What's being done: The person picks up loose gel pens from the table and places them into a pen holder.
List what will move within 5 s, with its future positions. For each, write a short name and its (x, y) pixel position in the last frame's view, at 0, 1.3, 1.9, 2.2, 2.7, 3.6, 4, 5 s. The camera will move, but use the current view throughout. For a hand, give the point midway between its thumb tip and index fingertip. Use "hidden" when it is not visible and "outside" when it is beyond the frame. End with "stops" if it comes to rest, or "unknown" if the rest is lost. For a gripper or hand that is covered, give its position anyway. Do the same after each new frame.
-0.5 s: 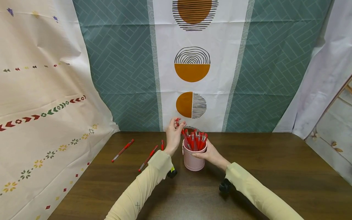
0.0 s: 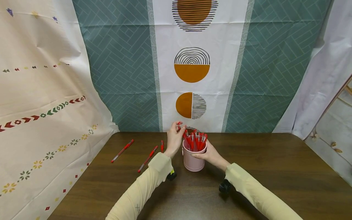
left hand: (183, 126) (183, 130) (183, 130) (184, 130) (184, 129) (170, 124) (163, 124) (141, 135)

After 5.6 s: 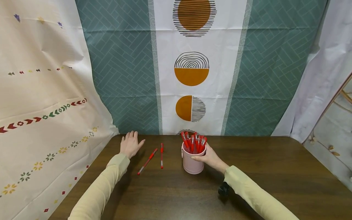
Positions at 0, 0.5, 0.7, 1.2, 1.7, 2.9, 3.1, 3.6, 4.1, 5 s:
red gel pen: hidden hidden hidden hidden hidden (125, 151) (124, 149) (121, 147) (126, 144) (135, 135)
left hand: (138, 137) (133, 141) (131, 143) (131, 145) (129, 145) (127, 148) (126, 146) (123, 143) (127, 141) (135, 134)

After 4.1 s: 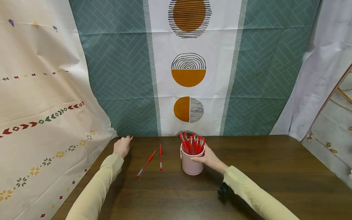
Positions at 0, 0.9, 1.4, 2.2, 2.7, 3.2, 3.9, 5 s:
red gel pen: (124, 146) (132, 138) (141, 135) (154, 130) (159, 130) (164, 129) (170, 125) (179, 129)
left hand: (125, 143) (133, 137) (141, 132) (155, 128) (160, 126) (165, 125) (171, 121) (178, 119)

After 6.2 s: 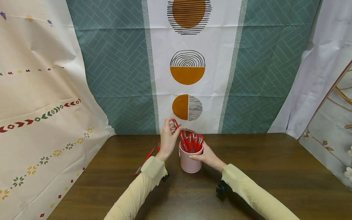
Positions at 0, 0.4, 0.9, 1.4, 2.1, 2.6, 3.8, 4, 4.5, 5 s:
red gel pen: (181, 135) (182, 137) (184, 139) (186, 142) hidden hidden hidden hidden hidden hidden
left hand: (177, 124) (177, 127) (180, 130) (183, 134) (183, 137) (181, 134) (166, 129) (162, 130) (155, 134) (152, 142)

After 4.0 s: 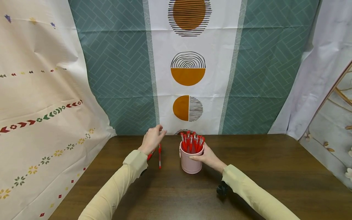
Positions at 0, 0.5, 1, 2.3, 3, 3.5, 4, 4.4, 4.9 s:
red gel pen: (149, 158) (149, 158) hidden (149, 158) (144, 159) (136, 155) hidden hidden hidden
left hand: (162, 130) (156, 135) (153, 143) (149, 151) (149, 151) (146, 148) (144, 145) (144, 144) (145, 142)

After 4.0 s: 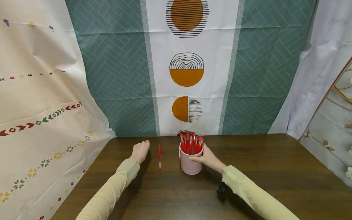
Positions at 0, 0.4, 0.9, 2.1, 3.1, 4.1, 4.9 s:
red gel pen: hidden hidden hidden (152, 135) (160, 130) (164, 125) (168, 128)
left hand: (143, 147) (143, 146) (144, 143) (151, 134) (160, 127) (167, 119) (172, 113)

